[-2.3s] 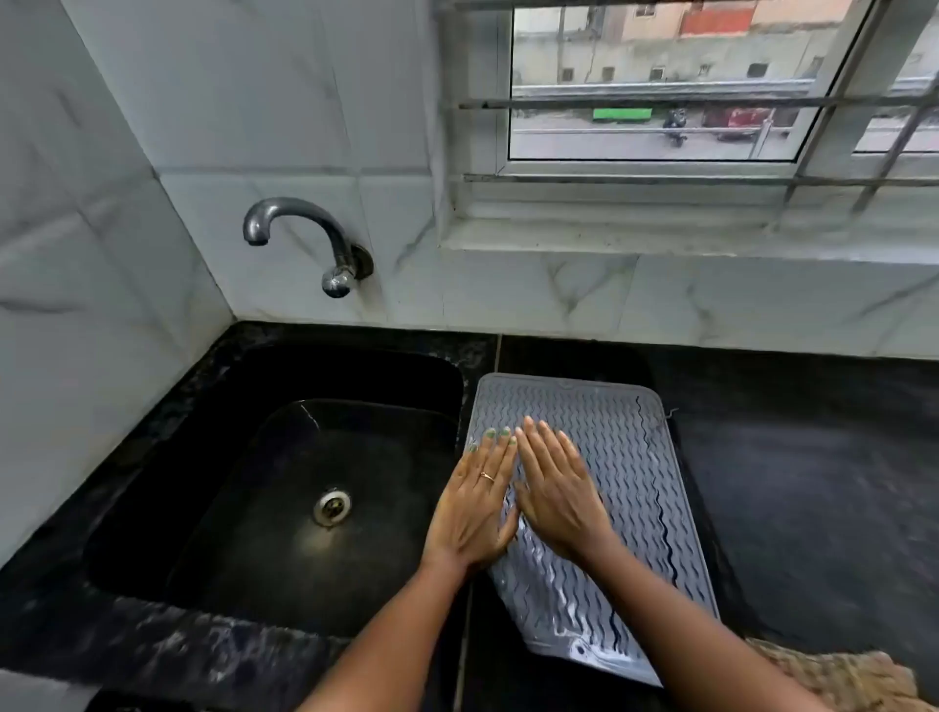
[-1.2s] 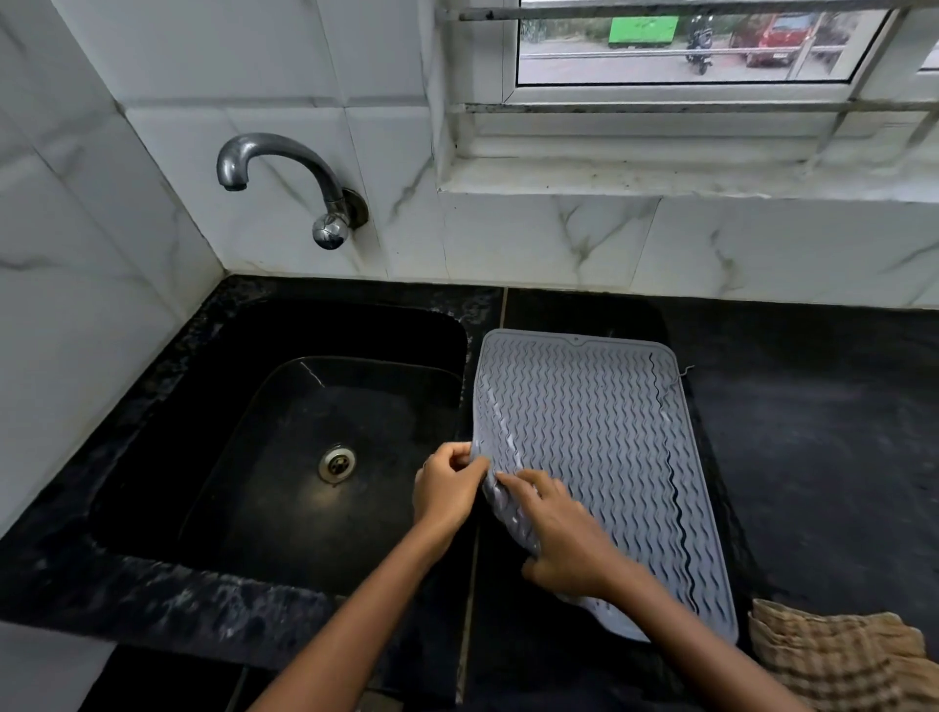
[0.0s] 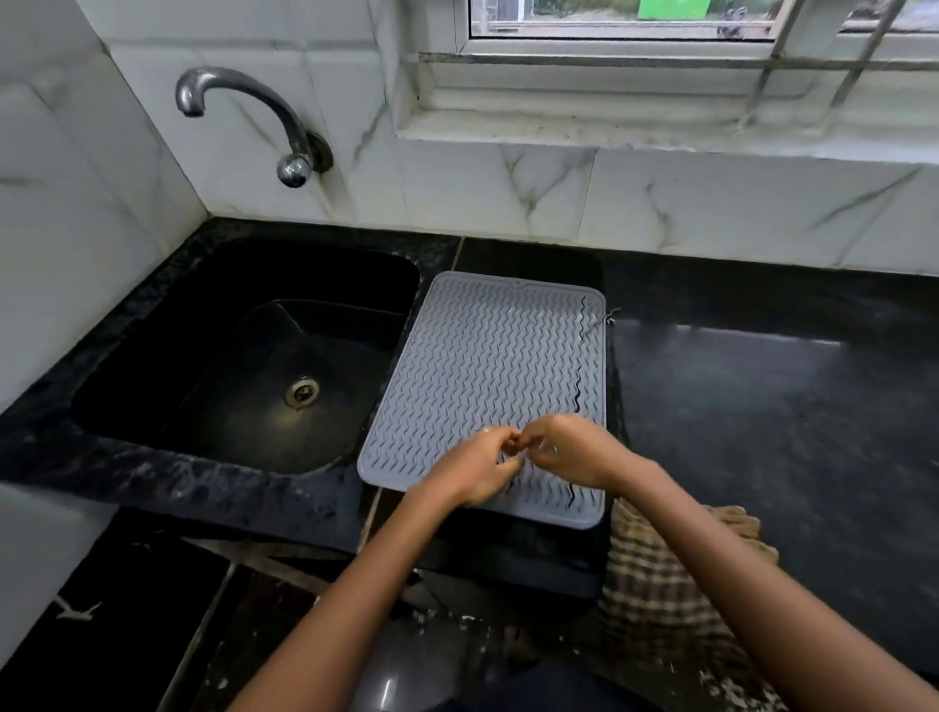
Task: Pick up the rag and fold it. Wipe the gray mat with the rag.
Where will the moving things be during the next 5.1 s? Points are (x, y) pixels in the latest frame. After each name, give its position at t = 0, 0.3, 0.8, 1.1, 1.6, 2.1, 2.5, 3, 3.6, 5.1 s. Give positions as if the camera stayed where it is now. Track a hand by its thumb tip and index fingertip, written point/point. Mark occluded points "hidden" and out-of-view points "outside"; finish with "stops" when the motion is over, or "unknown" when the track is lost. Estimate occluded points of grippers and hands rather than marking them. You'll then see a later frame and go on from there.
brown checked rag: (672, 584) (672, 584) (683, 582) (682, 581) (598, 342) (533, 382) (530, 389) (522, 380) (551, 360) (594, 286)
left hand: (524, 456)/(524, 438) (580, 497)/(570, 466) (691, 550)/(658, 488) (679, 561)/(636, 536) (586, 362)/(568, 347) (506, 364)/(502, 351) (514, 378)/(519, 368) (513, 341)/(514, 350) (522, 316)/(516, 290) (518, 305)/(512, 288)
right hand: (534, 450)/(516, 449) (594, 495)/(574, 488) (702, 561)/(699, 498) (702, 568)/(697, 547) (621, 363)/(631, 352) (555, 365)/(564, 370) (521, 416)/(518, 365) (534, 393)/(534, 378) (576, 365)/(558, 345) (605, 274)/(595, 270)

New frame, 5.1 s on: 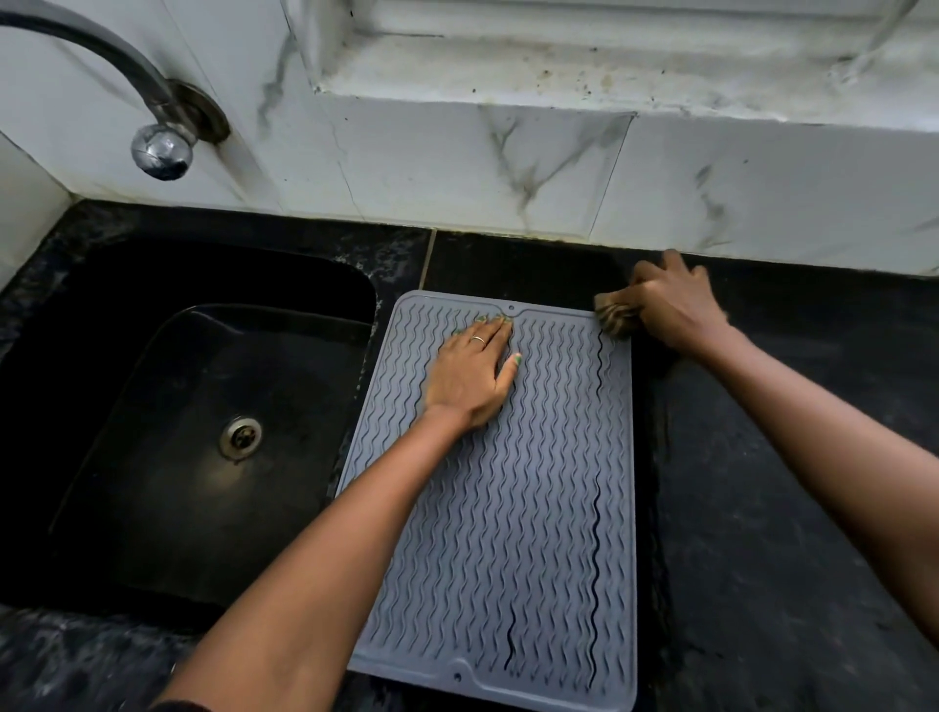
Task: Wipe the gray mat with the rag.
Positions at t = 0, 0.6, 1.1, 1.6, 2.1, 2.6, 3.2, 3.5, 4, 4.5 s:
brown checked rag: (618, 316) (566, 298) (608, 288) (634, 320) (599, 423) (597, 336) (590, 537) (587, 366) (586, 585) (587, 441)
left hand: (514, 351)/(504, 318) (503, 355)/(505, 314) (506, 355)/(507, 319) (590, 360)/(608, 335) (588, 350)/(609, 322) (594, 302)/(588, 312) (605, 373)/(609, 319) (582, 357)/(611, 320) (597, 356)/(609, 320) (574, 380)/(592, 344)
right hand: (633, 300)/(618, 289) (591, 295)/(580, 282) (642, 293)/(609, 278) (661, 328)/(633, 294) (636, 450)/(606, 388) (615, 375)/(618, 315) (622, 554)/(591, 498) (611, 392)/(604, 347) (620, 615)/(588, 573) (616, 463)/(606, 424)

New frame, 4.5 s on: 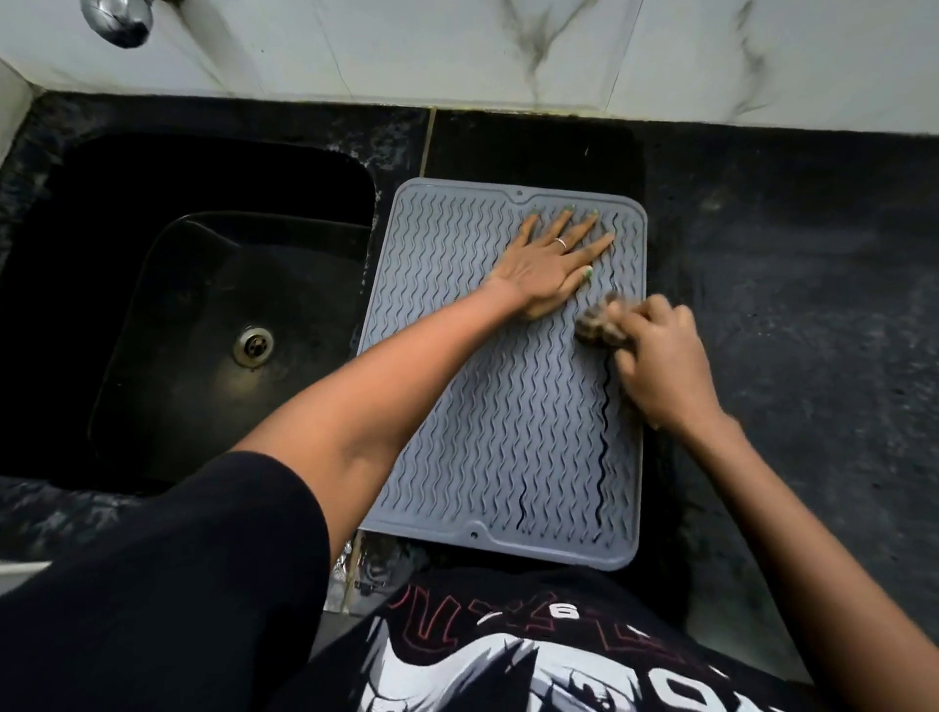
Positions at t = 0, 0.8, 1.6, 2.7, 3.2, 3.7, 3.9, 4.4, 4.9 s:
brown checked rag: (599, 327) (602, 344) (573, 356) (532, 521) (547, 292) (574, 434) (532, 340) (553, 218) (549, 297)
left hand: (587, 267)/(607, 229) (603, 325)/(626, 275) (561, 318)/(589, 281) (526, 293)/(540, 253) (518, 292)/(524, 244) (521, 289)/(525, 242) (514, 284)/(512, 235) stops
right hand: (628, 347)/(619, 309) (624, 377)/(614, 334) (607, 380)/(586, 333) (566, 572)/(536, 516) (569, 325)/(560, 274) (601, 443)/(562, 421) (543, 370)/(541, 322) (589, 219)/(574, 197) (545, 342)/(543, 298)

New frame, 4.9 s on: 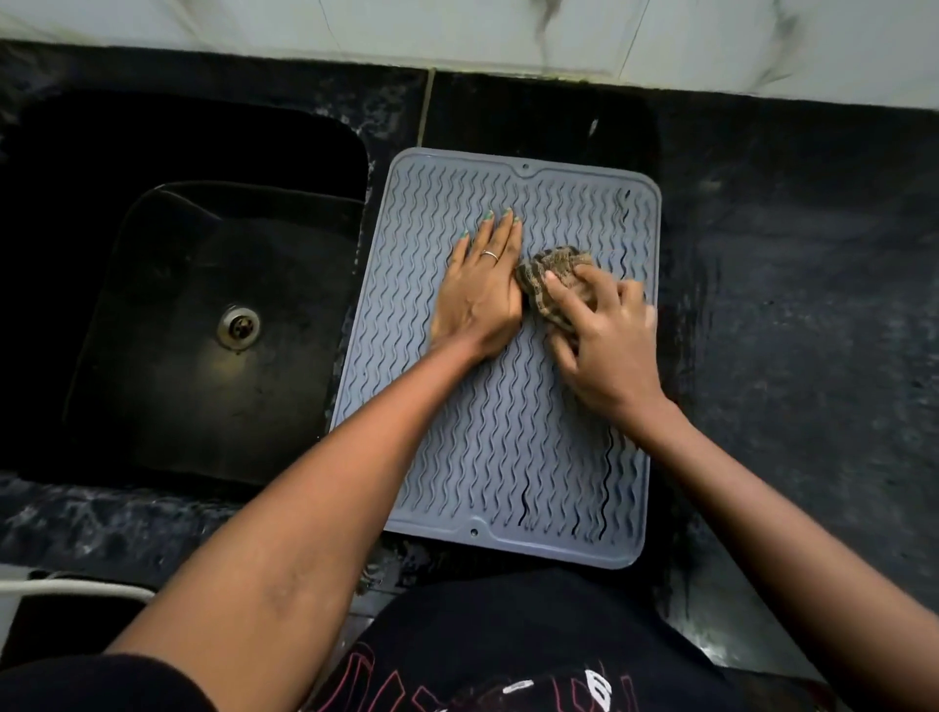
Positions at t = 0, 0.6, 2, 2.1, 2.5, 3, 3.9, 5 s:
brown checked rag: (556, 280) (555, 160) (527, 190) (517, 197) (552, 187) (503, 175) (501, 313) (505, 215)
left hand: (513, 269)/(513, 214) (516, 267)/(514, 213) (486, 185)/(492, 166) (481, 179)/(491, 163) (482, 181)/(489, 161) (474, 172)/(490, 165) (457, 166)/(491, 166) (457, 230)/(481, 172)
right hand: (551, 328)/(550, 281) (591, 155)/(572, 135) (536, 212)/(530, 135) (518, 227)/(524, 165) (583, 183)/(556, 162) (532, 180)/(495, 153) (520, 346)/(481, 304) (528, 243)/(507, 200)

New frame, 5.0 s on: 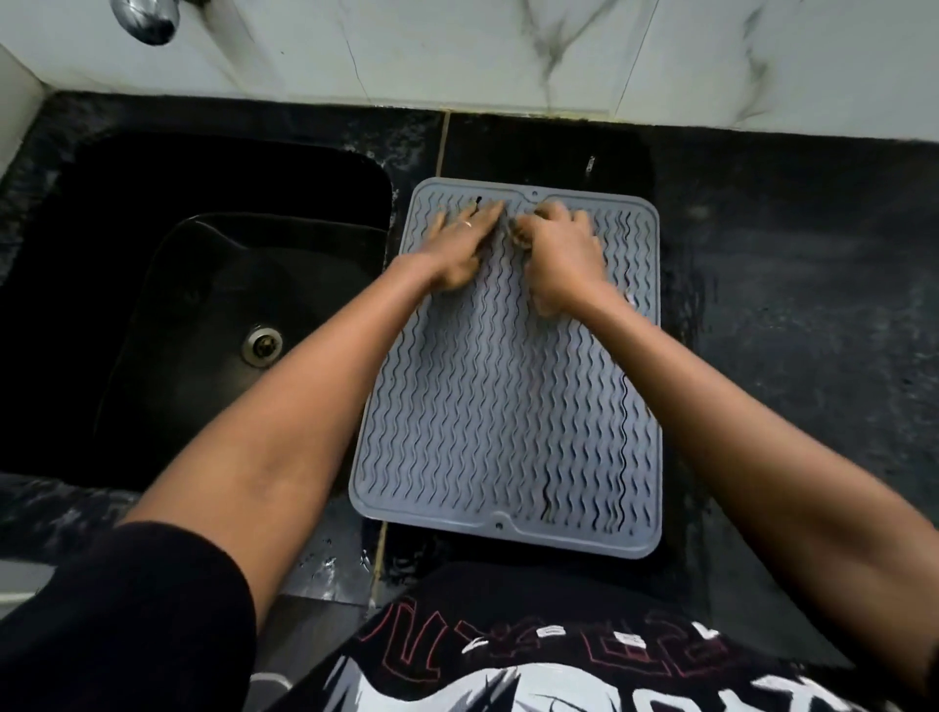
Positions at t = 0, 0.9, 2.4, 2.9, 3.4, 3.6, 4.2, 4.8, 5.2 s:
brown checked rag: (519, 233) (526, 263) (498, 380) (510, 356) (513, 502) (533, 407) (521, 375) (470, 253) (498, 196)
left hand: (474, 249)/(495, 197) (473, 278)/(483, 229) (481, 323)/(478, 274) (482, 324)/(480, 273) (484, 324)/(482, 273) (484, 324)/(482, 272) (482, 293)/(480, 271) (447, 145)/(467, 193) (455, 136)/(465, 191)
right hand: (541, 258)/(520, 220) (528, 308)/(508, 264) (520, 395)/(507, 368) (518, 365)/(503, 342) (514, 487)/(476, 470) (555, 397)/(541, 366) (523, 413)/(513, 378) (471, 256)/(474, 252) (497, 196)/(494, 187)

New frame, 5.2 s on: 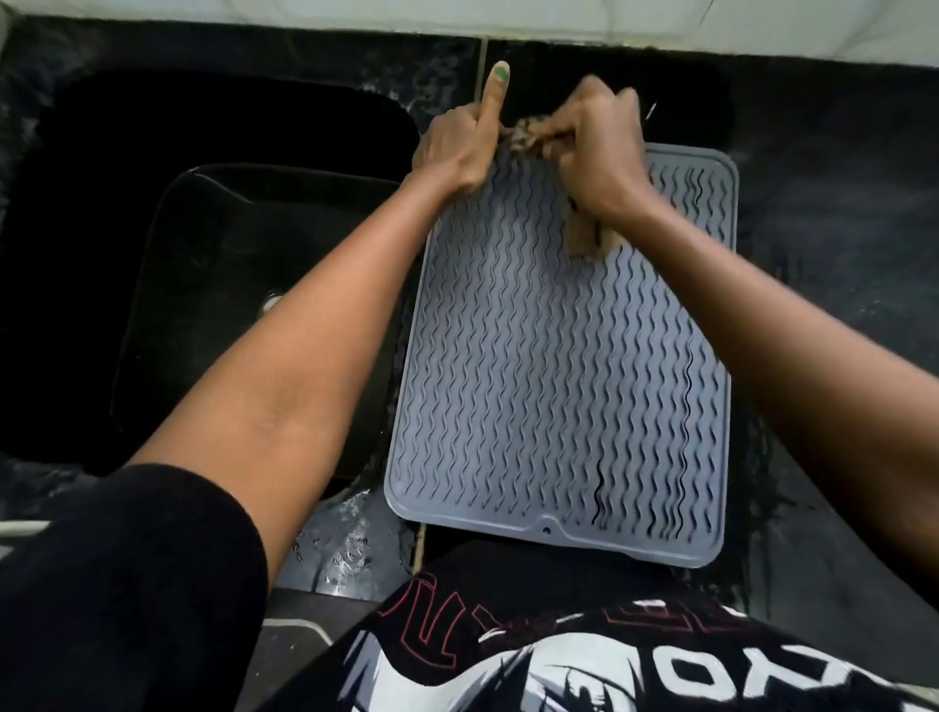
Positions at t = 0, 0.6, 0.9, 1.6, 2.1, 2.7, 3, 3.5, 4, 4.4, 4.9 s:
brown checked rag: (550, 150) (519, 149) (607, 135) (503, 303) (507, 197) (558, 321) (488, 280) (532, 368) (447, 482) (490, 309) (458, 530)
left hand: (502, 73)/(507, 142) (497, 64)/(507, 132) (532, 163)/(505, 142) (531, 149)/(510, 132) (525, 144)/(509, 130) (526, 156)/(526, 139) (524, 188)/(525, 191) (515, 232)/(515, 192) (507, 231)/(516, 181) (493, 266)/(507, 209) (495, 273)/(511, 209)
right hand: (549, 151)/(545, 139) (543, 146)/(539, 136) (595, 76)/(581, 70) (532, 310)/(505, 289) (524, 201)/(529, 186) (498, 255)/(479, 262) (491, 286)/(495, 265) (494, 298)/(472, 275) (456, 497)/(456, 471) (496, 324)/(506, 297) (472, 537)/(464, 520)

